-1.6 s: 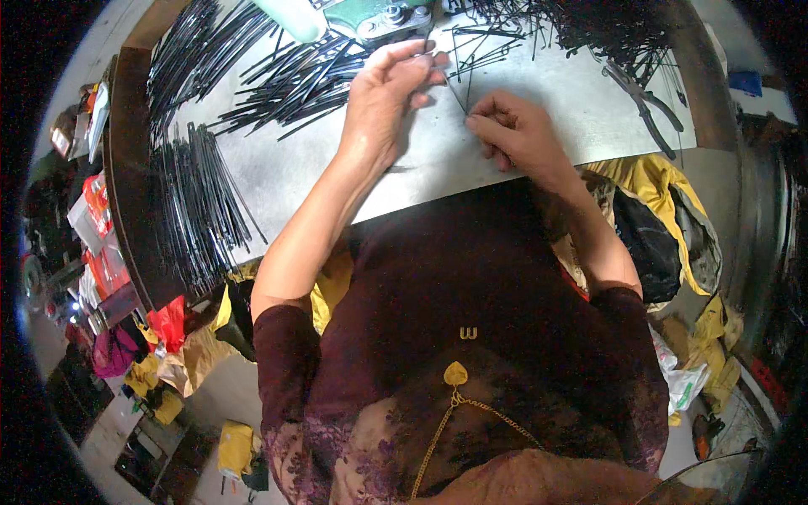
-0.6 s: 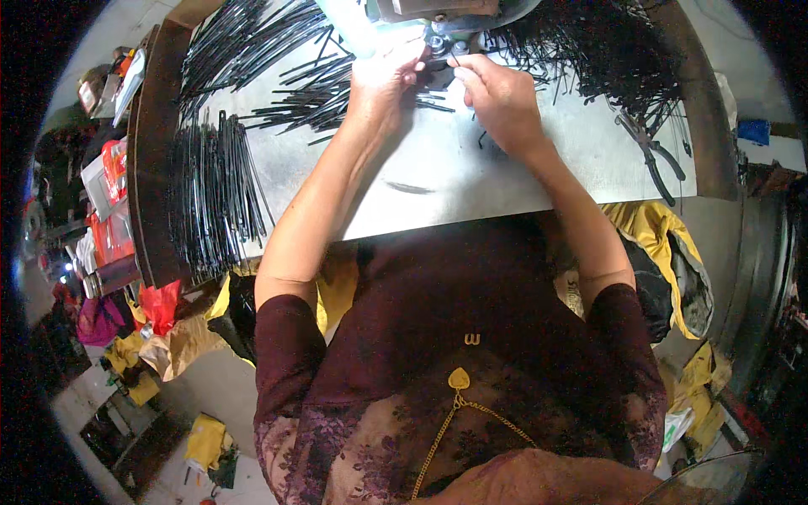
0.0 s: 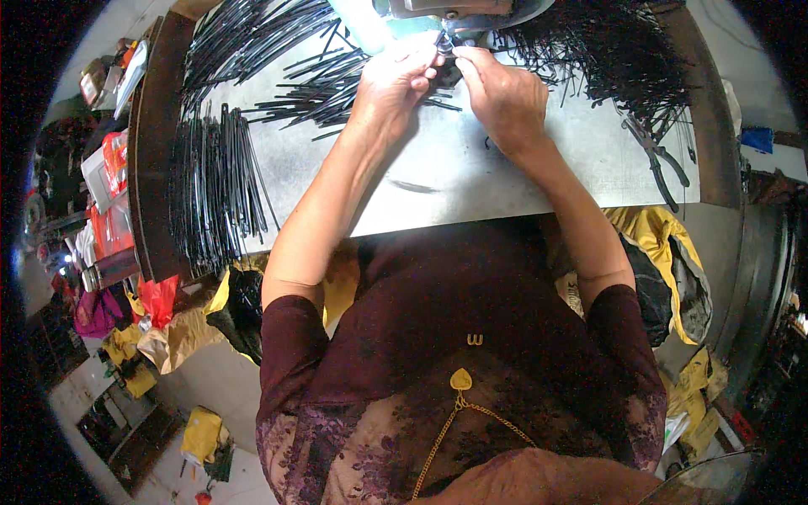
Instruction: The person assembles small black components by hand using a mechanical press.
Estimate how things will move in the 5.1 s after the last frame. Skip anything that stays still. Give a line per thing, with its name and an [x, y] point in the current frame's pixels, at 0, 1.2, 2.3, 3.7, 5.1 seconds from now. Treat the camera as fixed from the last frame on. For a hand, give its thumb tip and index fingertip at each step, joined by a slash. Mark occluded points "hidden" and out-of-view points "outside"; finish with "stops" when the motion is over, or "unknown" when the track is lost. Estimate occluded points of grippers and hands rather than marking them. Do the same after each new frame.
short black metal strut: [434, 48] [435, 50] [434, 46] [481, 152] [503, 107]
thin hooked black wire: [456, 56] hidden hidden [446, 143] [492, 116]
left hand: [428, 55]/[435, 45] [432, 57]/[433, 44] [428, 59]/[433, 51] [324, 27]/[322, 23] [318, 13]/[314, 7]
right hand: [461, 64]/[465, 55] [461, 74]/[457, 64] [459, 71]/[456, 61] [458, 145]/[457, 136] [498, 94]/[480, 91]

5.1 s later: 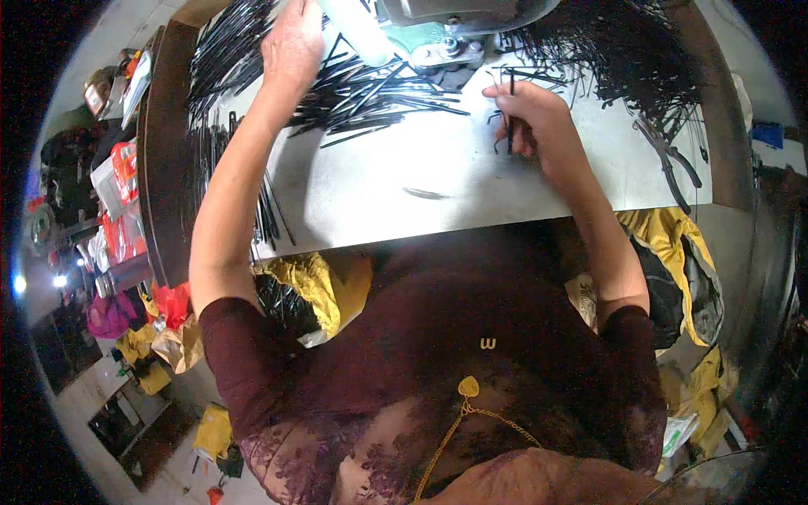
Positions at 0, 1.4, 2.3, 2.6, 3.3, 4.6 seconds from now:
short black metal strut: [511, 111] [470, 79] [468, 79] [468, 82] [462, 54] [459, 94]
thin hooked black wire: [500, 120] [496, 139] [496, 144] [496, 147] hidden hidden
long black hinged umbrella rib: hidden [422, 134] [434, 126] [434, 126] [417, 135] [444, 148]
left hand: [319, 19]/[315, 13] [441, 59]/[446, 45] [444, 63]/[453, 48] [445, 64]/[451, 50] [436, 59]/[439, 60] [450, 136]/[441, 101]
right hand: [506, 98]/[487, 95] [465, 63]/[452, 58] [457, 66]/[449, 64] [457, 66]/[449, 64] [460, 63]/[463, 77] [451, 97]/[455, 88]

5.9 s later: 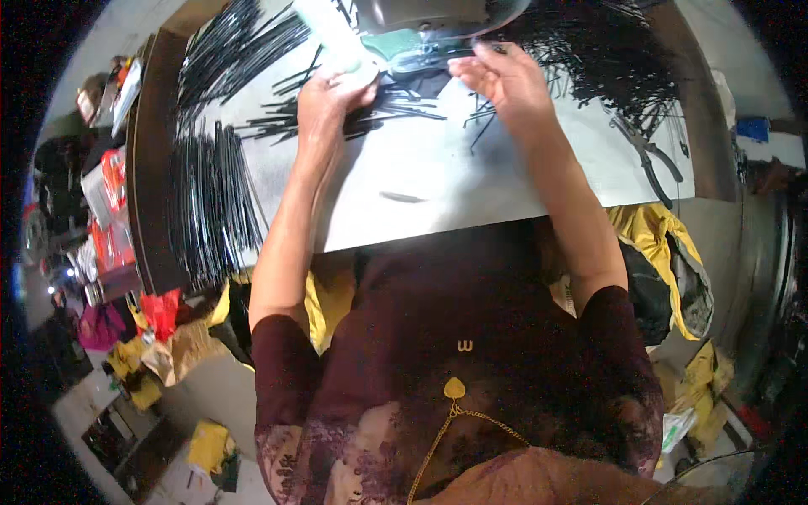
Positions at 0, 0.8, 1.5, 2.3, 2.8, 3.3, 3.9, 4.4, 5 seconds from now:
short black metal strut: [470, 48] [471, 54] [472, 55] [473, 57] [468, 43] [444, 46] hidden hidden hidden
long black hinged umbrella rib: [385, 71] [393, 60] [394, 56] [401, 56] [410, 51] [401, 50] [387, 147] [395, 140] [401, 137]
left hand: [370, 77]/[371, 70] [380, 63]/[378, 59] [377, 61]/[378, 57] [387, 62]/[393, 58] [390, 57]/[390, 52] [344, 56]/[349, 49] [365, 64]/[374, 65] [415, 63]/[413, 56] [418, 64]/[418, 55]
right hand: [483, 44]/[472, 48] [493, 48]/[479, 50] [495, 49]/[480, 50] [496, 52]/[483, 51] [503, 45]/[478, 45] [493, 51]/[475, 59] [601, 89]/[592, 72] [432, 67]/[429, 71] [432, 57]/[426, 63]

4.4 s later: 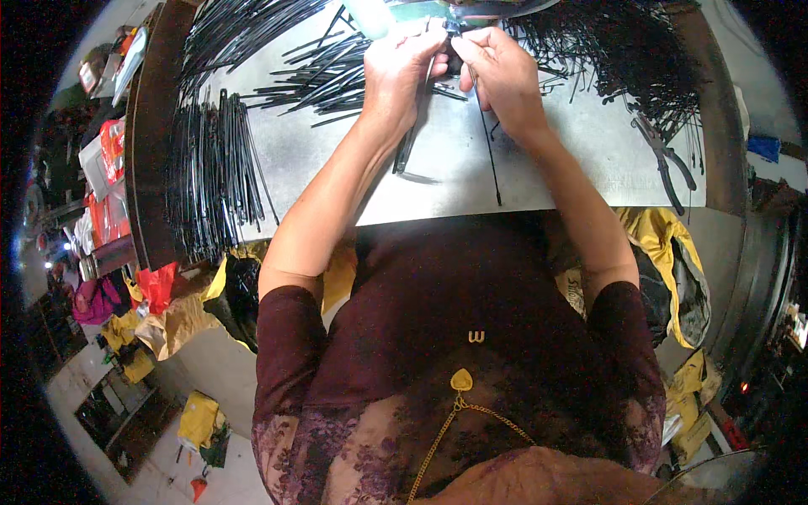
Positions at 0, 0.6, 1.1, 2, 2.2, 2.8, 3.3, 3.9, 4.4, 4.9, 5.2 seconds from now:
long black hinged umbrella rib: [414, 116] [419, 114] [414, 116] [450, 112] [461, 113] [466, 118] [296, 146] hidden hidden hidden hidden
thin black rod with end tip: [487, 136] [491, 134] [512, 130] [511, 118] [500, 119] [517, 121] hidden hidden hidden hidden hidden
short black metal strut: hidden hidden hidden hidden hidden hidden hidden hidden [375, 95] [436, 43] [441, 29]
thin hooked black wire: hidden hidden hidden hidden hidden hidden hidden [514, 120] [511, 101] [456, 45] [459, 41]
left hand: [443, 38]/[440, 31] [445, 40]/[445, 31] [441, 39]/[442, 39] [450, 36]/[452, 35] [449, 35]/[444, 37] [449, 36]/[452, 34] [314, 64]/[308, 53] [356, 118]/[359, 106] [364, 95]/[366, 85] [432, 40]/[435, 33] [432, 37]/[436, 32]
right hand: [460, 44]/[456, 48] [462, 34]/[454, 39] [464, 37]/[457, 48] [472, 40]/[455, 46] [475, 43]/[457, 44] [472, 40]/[459, 52] [486, 97]/[497, 96] [535, 133]/[544, 125] [523, 119]/[522, 112] [468, 59]/[465, 46] [468, 60]/[467, 42]

